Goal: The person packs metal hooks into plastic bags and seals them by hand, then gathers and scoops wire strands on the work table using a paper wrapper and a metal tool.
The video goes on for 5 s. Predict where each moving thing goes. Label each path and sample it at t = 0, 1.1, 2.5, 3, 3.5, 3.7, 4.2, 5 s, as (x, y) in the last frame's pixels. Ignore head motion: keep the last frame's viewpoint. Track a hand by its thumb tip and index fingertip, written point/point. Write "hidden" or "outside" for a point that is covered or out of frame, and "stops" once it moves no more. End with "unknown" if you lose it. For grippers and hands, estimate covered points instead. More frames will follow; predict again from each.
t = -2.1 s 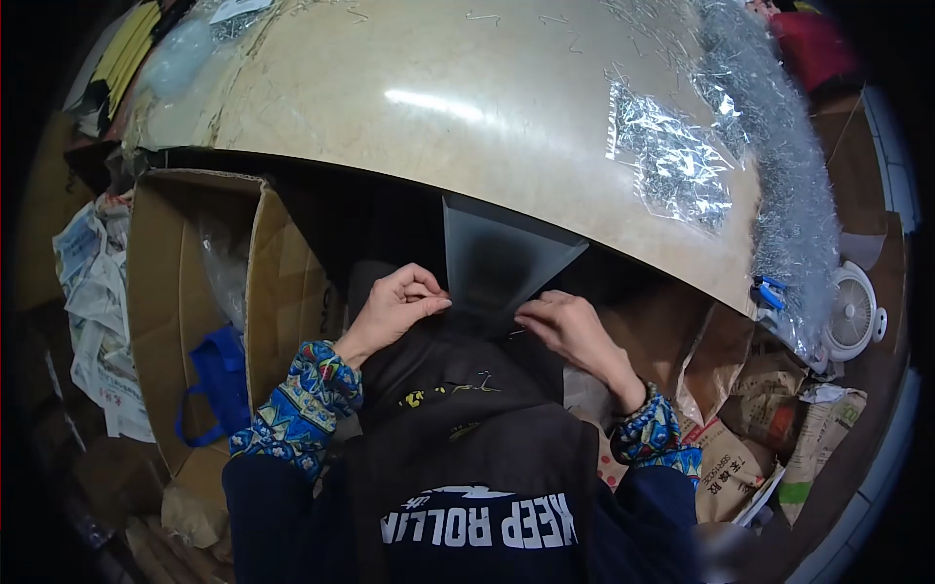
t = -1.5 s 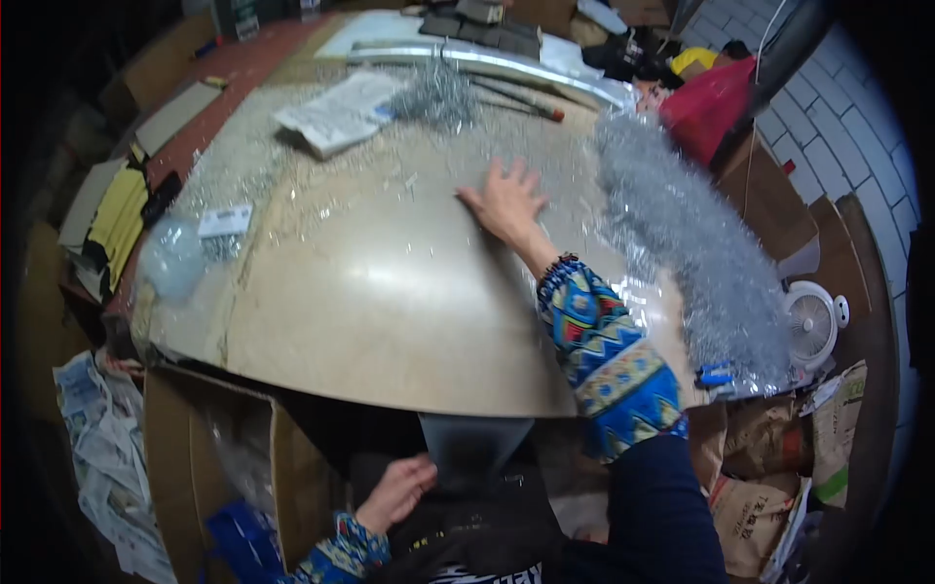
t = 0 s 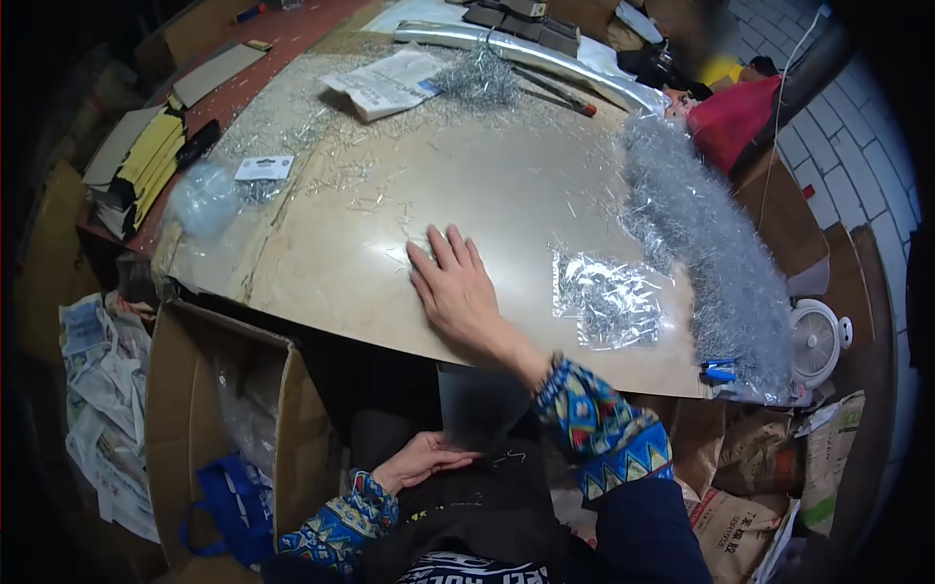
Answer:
clear plastic packets filled with metal hooks: (609, 301) (609, 301) (614, 304) (619, 293) (660, 246) (670, 227) (669, 233) (665, 255)
small handful of loose metal hooks: (435, 258) (464, 459) hidden hidden hidden hidden hidden hidden
left hand: (460, 454)/(472, 443) (458, 474)/(474, 454) (588, 320)/(609, 255) (603, 319)/(636, 238) (648, 262)/(657, 204) (651, 248)/(653, 187) (669, 246)/(654, 181) (413, 281)/(401, 243)
right hand: (416, 278)/(415, 245) (496, 444)/(484, 422) (641, 309)/(650, 309) (608, 333)/(631, 295) (676, 271)/(671, 243) (682, 249)/(684, 212) (667, 276)/(666, 271) (666, 298)/(663, 295)

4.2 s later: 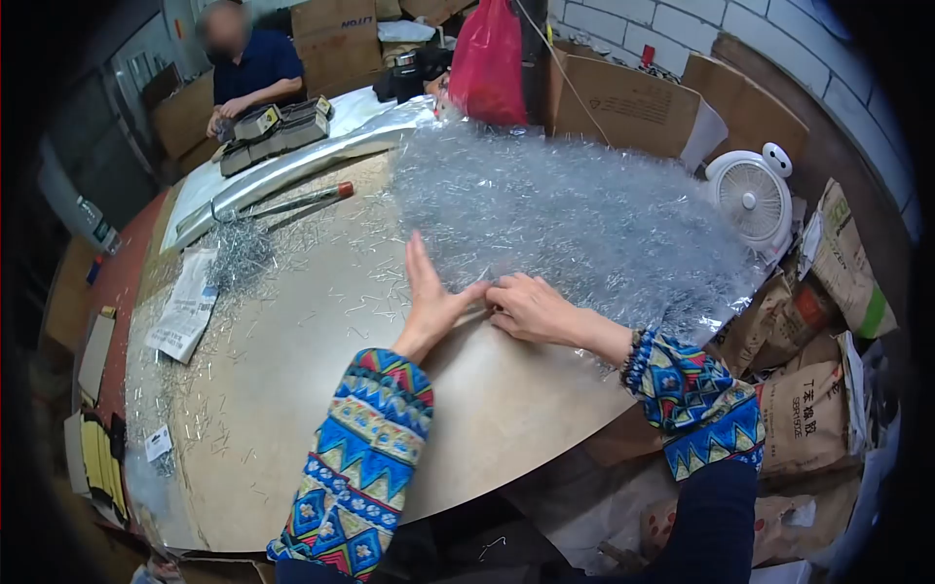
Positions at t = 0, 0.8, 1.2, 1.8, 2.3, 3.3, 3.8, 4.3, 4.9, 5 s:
folded newspaper: (184, 305) (184, 305) (184, 305) (184, 305) (185, 308) (224, 279) (220, 307) (228, 375) (240, 362) (243, 362)
metal hand rake with red-tipped handle: (299, 203) (299, 203) (299, 203) (299, 203) (299, 203) (275, 281) (237, 285) (246, 320) (261, 340) (259, 346)
tangled clump of wire hooks: (240, 253) (240, 253) (240, 253) (240, 253) (240, 253) (246, 326) (265, 352) (284, 391) (296, 392) (298, 394)
clear plastic packets filled with metal hooks: (467, 270) (479, 297) (479, 297) (479, 297) hidden hidden hidden hidden hidden hidden
left hand: (480, 282)/(415, 230) (279, 488)/(252, 465) (277, 487)/(258, 469) (251, 471)/(206, 461) (177, 348)/(171, 365) (202, 292)/(204, 284) (217, 338)/(210, 328) (213, 400)/(206, 380) (225, 385)/(219, 368) (224, 387)/(219, 367)
right hand: (499, 316)/(497, 309) (514, 339)/(510, 335) (475, 394)/(477, 388) (358, 419)/(355, 360) (293, 277)/(291, 249) (296, 291)/(293, 279) (182, 244)/(208, 269) (157, 325)/(214, 334) (194, 332)/(232, 335) (192, 343)/(236, 344)

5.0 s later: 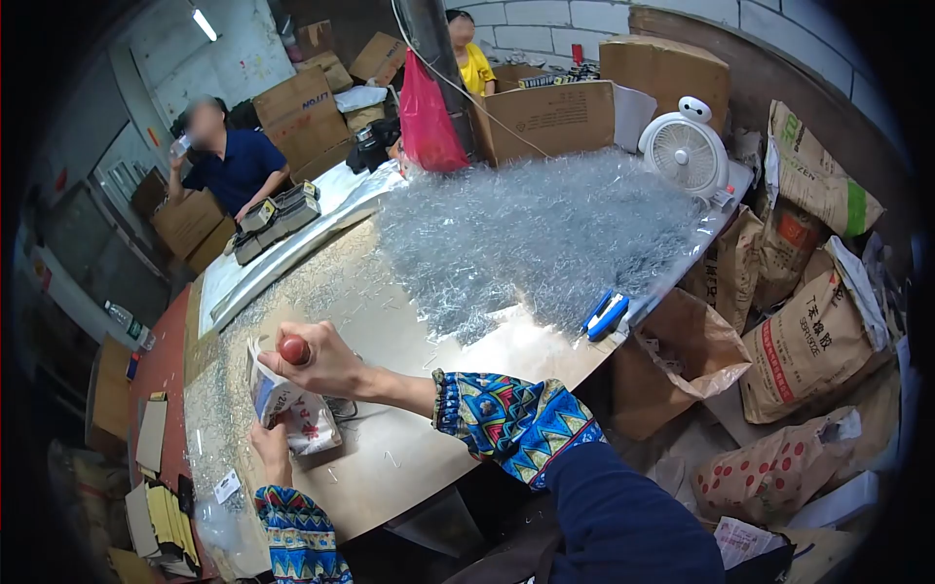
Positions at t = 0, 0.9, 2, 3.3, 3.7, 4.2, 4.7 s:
folded newspaper: (292, 404) (282, 390) (254, 369) (262, 382) (260, 382) (180, 314) (190, 340)
metal hand rake with red-tipped handle: (304, 362) (314, 354) (305, 351) (329, 366) (330, 368) (308, 365) (247, 323)
tangled clump of wire hooks: (337, 409) (330, 398) (287, 375) (314, 387) (316, 388) (247, 334) (205, 346)
left hand: (280, 422)/(273, 407) (270, 406)/(266, 397) (251, 393)/(242, 385) (262, 403)/(253, 397) (262, 401)/(253, 395) (187, 340)/(185, 333) (201, 361)/(202, 359)
right hand: (264, 357)/(290, 356) (273, 338)/(295, 348) (299, 294)/(322, 317) (276, 329)/(301, 340) (279, 328)/(297, 341) (288, 302)/(309, 321) (262, 238)/(275, 261)

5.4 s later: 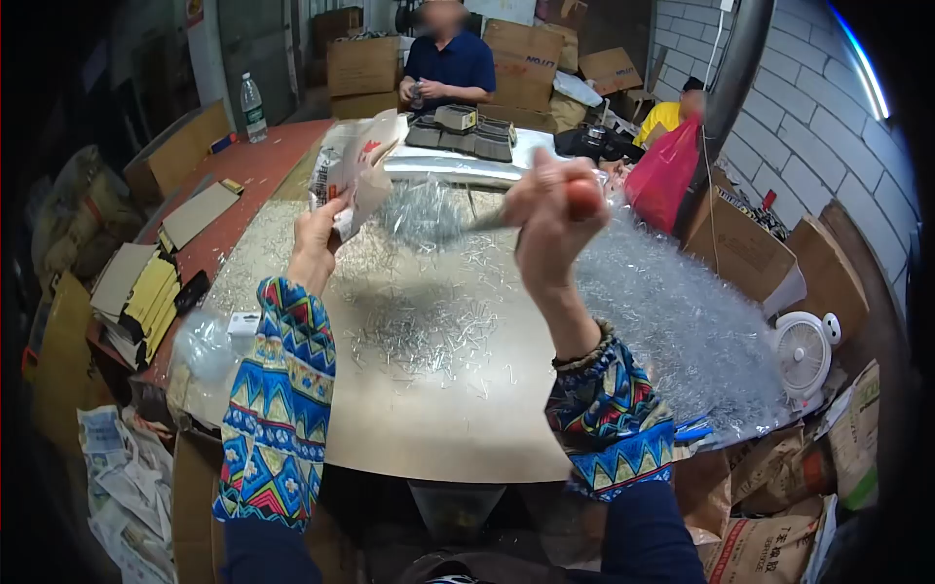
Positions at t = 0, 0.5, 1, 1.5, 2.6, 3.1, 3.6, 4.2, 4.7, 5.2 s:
folded newspaper: (354, 172) (359, 170) (358, 174) (367, 178) (348, 244) (336, 257) stops
metal hand rake with red-tipped handle: (497, 220) (502, 224) (503, 212) (469, 202) (448, 229) (462, 236) stops
tangled clump of wire hooks: (422, 213) (434, 208) (412, 206) (393, 238) (386, 230) stops
left hand: (348, 198)/(346, 196) (346, 198)/(346, 197) (343, 199)/(344, 201) (356, 198)/(357, 202) (309, 253)/(286, 250) (354, 410)/(339, 379) (355, 420)/(344, 398) (352, 417)/(346, 399) (269, 569)/outside unknown
right hand: (540, 152)/(541, 187) (557, 162)/(555, 191) (579, 160)/(576, 185) (507, 127)/(510, 156) (493, 211)/(479, 218) (702, 182)/(734, 240) unknown

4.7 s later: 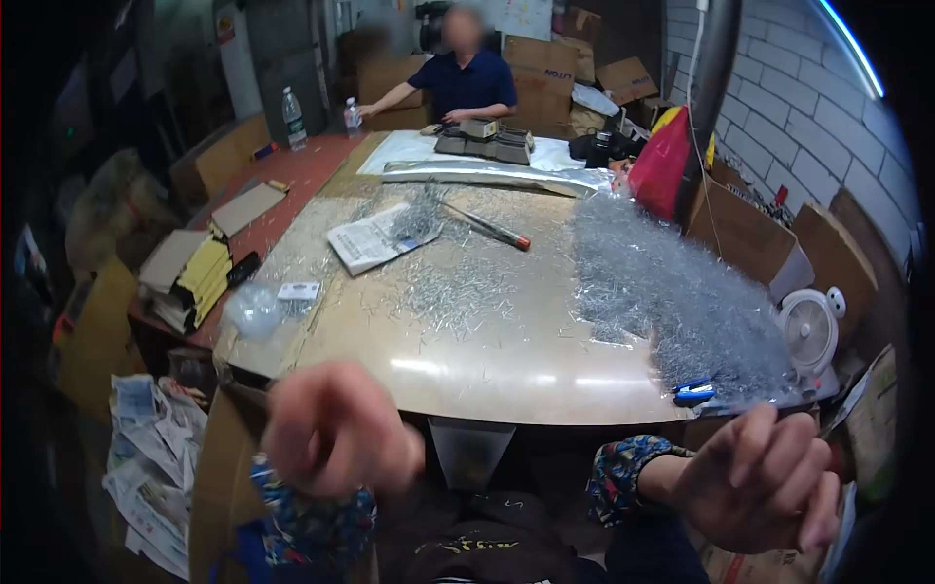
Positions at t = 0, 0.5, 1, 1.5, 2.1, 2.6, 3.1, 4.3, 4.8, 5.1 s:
left hand: (316, 336)/(372, 391) (196, 531)/(229, 550) (420, 300)/(424, 291) (408, 317)/(411, 299) (397, 396)/(400, 375) (413, 478)/(399, 463) (388, 462)/(383, 464) (382, 444)/(375, 431) (456, 412)/(459, 387) (453, 375)/(453, 352)
right hand: (829, 534)/(786, 558) (502, 410)/(496, 398) (453, 324)/(454, 303) (448, 324)/(452, 303) (510, 411)/(515, 387) (517, 496)/(531, 494) (486, 512)/(486, 516) (449, 374)/(452, 351) (467, 390)/(467, 375) (465, 384)/(463, 366)

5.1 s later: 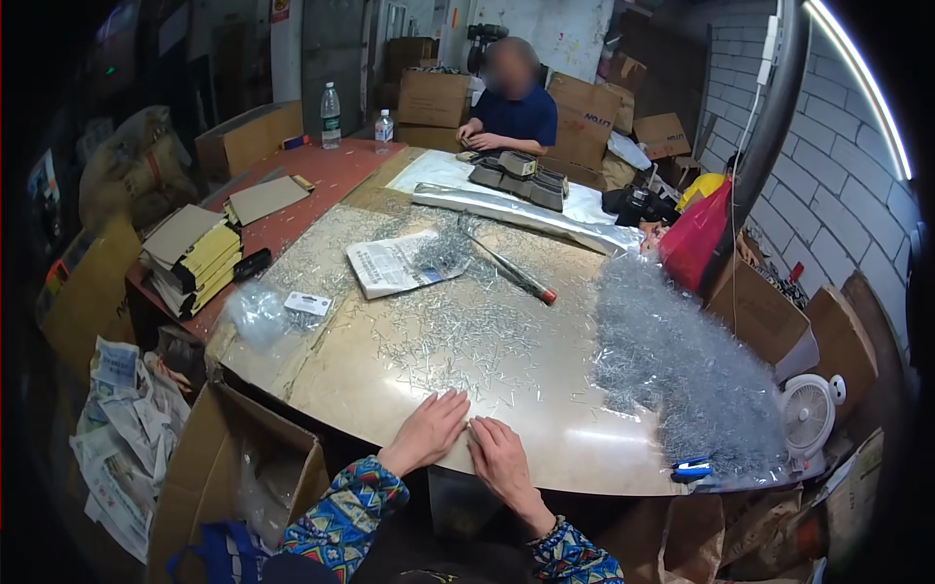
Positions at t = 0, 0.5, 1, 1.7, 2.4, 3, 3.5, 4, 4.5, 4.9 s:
small empty clear plastic bag: hidden hidden (279, 345) (418, 426) (420, 450) (424, 456) stops
left hand: (461, 427)/(466, 404) (342, 395)/(341, 388) (307, 358)/(291, 344) (404, 448)/(409, 435) (282, 360)/(276, 346) (290, 364)/(268, 358) (305, 379)/(302, 373) (277, 349)/(269, 340) (281, 360)/(273, 332) (274, 358)/(271, 352)
right hand: (474, 440)/(475, 422) (478, 441)/(477, 428) (478, 438)/(476, 429) (426, 469)/(426, 441) (444, 469)/(433, 458) (444, 471)/(437, 464) stops

